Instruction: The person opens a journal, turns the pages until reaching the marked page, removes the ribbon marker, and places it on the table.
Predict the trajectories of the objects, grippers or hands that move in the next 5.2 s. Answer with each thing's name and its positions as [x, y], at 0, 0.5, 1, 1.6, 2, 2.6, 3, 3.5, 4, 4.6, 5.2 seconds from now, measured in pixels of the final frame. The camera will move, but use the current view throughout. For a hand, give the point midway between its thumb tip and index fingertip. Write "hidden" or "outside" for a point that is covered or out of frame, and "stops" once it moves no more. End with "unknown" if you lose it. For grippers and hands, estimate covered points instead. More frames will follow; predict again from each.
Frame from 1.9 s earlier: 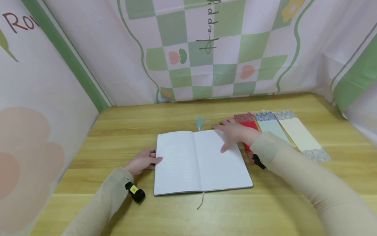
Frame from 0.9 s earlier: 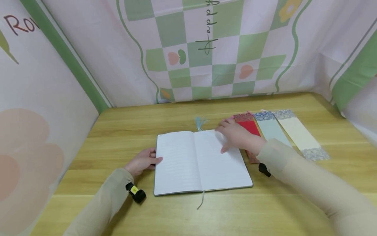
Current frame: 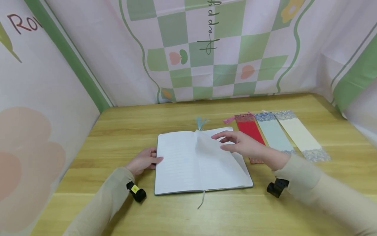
right hand: [224, 143] [203, 161] [200, 179] [216, 164] [221, 153] [226, 141] [226, 140] [226, 141] [226, 151] [214, 150] [199, 180]

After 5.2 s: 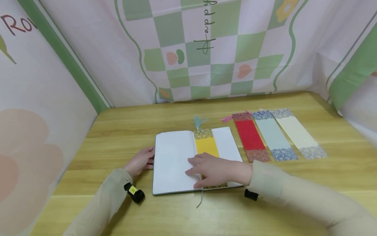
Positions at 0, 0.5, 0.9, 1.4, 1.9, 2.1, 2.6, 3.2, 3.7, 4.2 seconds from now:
yellow bookmark with blue tassel: [208, 151] [208, 151] [208, 151] [208, 151] [211, 158] [211, 157] [212, 156] [212, 160] [245, 142] [295, 117]
right hand: [198, 180] [198, 180] [208, 150] [216, 140] [217, 139] [217, 139] [217, 138] [215, 136] [245, 117] [298, 95]

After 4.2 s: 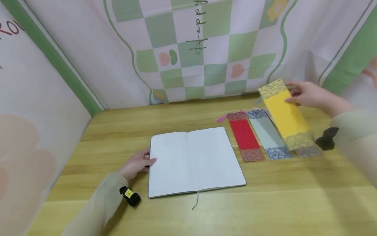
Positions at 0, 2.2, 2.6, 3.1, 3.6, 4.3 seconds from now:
green-covered journal: [193, 163] [193, 162] [193, 162] [195, 161] [198, 160] [210, 160]
yellow bookmark with blue tassel: [286, 115] [312, 125] [315, 128] stops
left hand: [163, 156] [164, 157] [163, 158] [169, 143] [191, 135] [214, 143]
right hand: [291, 94] [318, 109] [292, 110] [242, 128] [212, 132] [215, 121]

